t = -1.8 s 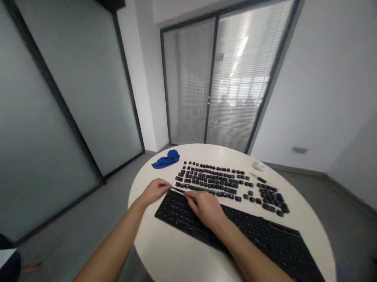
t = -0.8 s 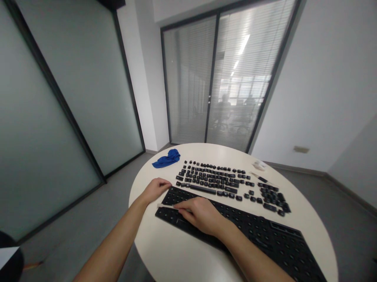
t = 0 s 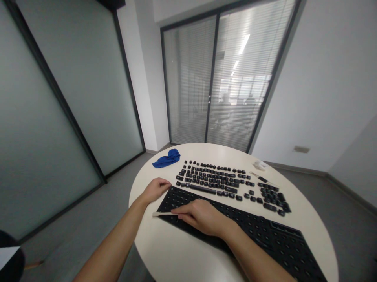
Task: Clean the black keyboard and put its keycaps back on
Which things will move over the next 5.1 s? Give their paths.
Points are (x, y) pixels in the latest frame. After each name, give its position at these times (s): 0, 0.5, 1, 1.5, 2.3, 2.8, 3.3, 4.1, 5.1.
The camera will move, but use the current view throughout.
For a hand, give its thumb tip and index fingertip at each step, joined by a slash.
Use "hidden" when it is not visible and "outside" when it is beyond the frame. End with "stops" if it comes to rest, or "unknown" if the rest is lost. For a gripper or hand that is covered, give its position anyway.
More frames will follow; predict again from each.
small white cleaning brush: (166, 214) (183, 190) (186, 193) (184, 193) (184, 190) (184, 195) (193, 197) (202, 200) (204, 199)
right hand: (180, 216)/(171, 214) (193, 196)/(188, 194) (195, 198)/(190, 195) (194, 201)/(188, 198) (194, 198)/(188, 193) (195, 200)/(188, 197) (205, 201)/(198, 201) (217, 205)/(208, 202) (220, 206)/(211, 205)

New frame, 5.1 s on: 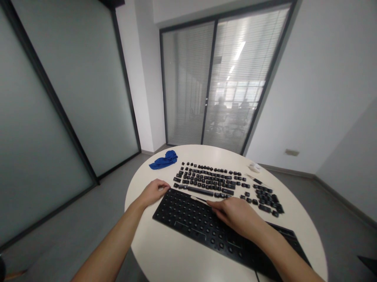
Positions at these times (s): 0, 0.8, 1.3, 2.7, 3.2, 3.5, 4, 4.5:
small white cleaning brush: (202, 201) (197, 205) (194, 207) (198, 207) (199, 210) (199, 210) (197, 207) (197, 204)
black keyboard base: (223, 228) (223, 228) (223, 228) (223, 228) (223, 228) (223, 228) (221, 222) (220, 218)
right hand: (218, 208)/(209, 207) (210, 212)/(202, 210) (206, 215)/(201, 217) (210, 216)/(205, 218) (212, 216)/(207, 219) (214, 218)/(206, 217) (212, 215)/(203, 212) (211, 211)/(203, 207)

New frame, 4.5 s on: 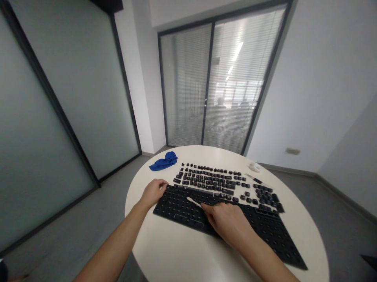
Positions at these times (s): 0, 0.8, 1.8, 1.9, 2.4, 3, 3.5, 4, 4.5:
small white cleaning brush: (197, 204) (197, 204) (193, 213) (196, 216) (196, 219) (192, 225) (182, 210) (181, 219) (183, 208)
right hand: (211, 211)/(203, 207) (211, 215)/(200, 208) (209, 222)/(198, 220) (213, 222)/(202, 223) (214, 225)/(202, 225) (210, 228)/(199, 228) (194, 214)/(185, 212) (197, 223)/(187, 225) (197, 214)/(187, 208)

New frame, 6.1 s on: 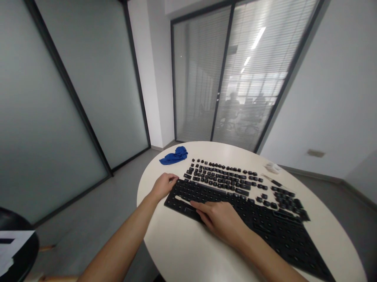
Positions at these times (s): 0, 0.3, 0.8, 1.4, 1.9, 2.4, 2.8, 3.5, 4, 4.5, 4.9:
small white cleaning brush: (186, 201) (185, 197) (202, 201) (213, 193) (220, 198) (224, 204) (230, 203) (226, 199) (218, 193) (227, 197) (233, 200)
black keyboard base: (238, 218) (238, 218) (238, 218) (238, 218) (238, 218) (238, 218) (238, 218) (238, 218) (231, 211) (228, 212) (227, 214)
right hand: (200, 212)/(190, 206) (197, 205)/(189, 199) (218, 210)/(207, 203) (227, 202)/(218, 196) (237, 206)/(225, 201) (243, 213)/(229, 207) (247, 212)/(235, 206) (241, 207)/(231, 202) (236, 202)/(220, 195) (248, 208)/(231, 200) (252, 210)/(237, 202)

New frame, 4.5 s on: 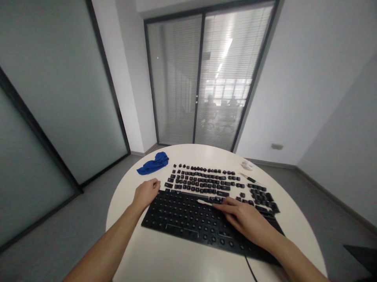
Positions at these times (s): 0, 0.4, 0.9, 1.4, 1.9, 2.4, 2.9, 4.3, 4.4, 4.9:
small white cleaning brush: (209, 204) (215, 206) (224, 212) (225, 218) (221, 222) (225, 232) (220, 239) (222, 234) (222, 234) (218, 233)
right hand: (228, 212)/(212, 207) (232, 214)/(218, 208) (244, 222)/(229, 214) (245, 232)/(230, 225) (241, 232)/(225, 226) (245, 242)/(230, 238) (240, 248)/(224, 244) (244, 245)/(225, 239) (245, 244)/(227, 240) (239, 243)/(223, 239)

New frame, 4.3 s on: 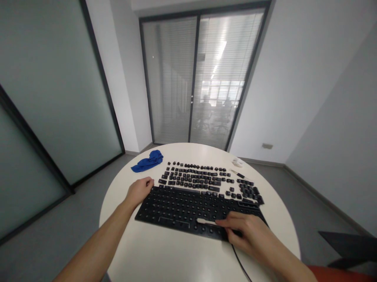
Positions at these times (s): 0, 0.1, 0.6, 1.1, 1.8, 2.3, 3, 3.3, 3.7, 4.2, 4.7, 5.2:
small white cleaning brush: (210, 223) (210, 223) (207, 223) (209, 233) (222, 216) (226, 214) (227, 204) (217, 203) (196, 206) (205, 201) (204, 194) (197, 182)
left hand: (153, 181)/(152, 187) (153, 181)/(151, 188) (153, 181)/(151, 188) (153, 181)/(152, 188) (153, 181)/(151, 188) (153, 181)/(152, 188) (153, 181)/(151, 188) (153, 181)/(151, 188) (154, 181)/(152, 188) (153, 181)/(151, 188) (152, 178)/(151, 183) (201, 185)/(205, 189)
right hand: (230, 231)/(213, 228) (230, 231)/(215, 228) (225, 230)/(211, 228) (230, 240)/(211, 236) (237, 225)/(225, 219) (243, 224)/(230, 219) (242, 215)/(231, 209) (230, 212)/(220, 208) (213, 215)/(198, 209) (222, 209)/(209, 205) (218, 203)/(208, 198) (204, 191)/(201, 189)

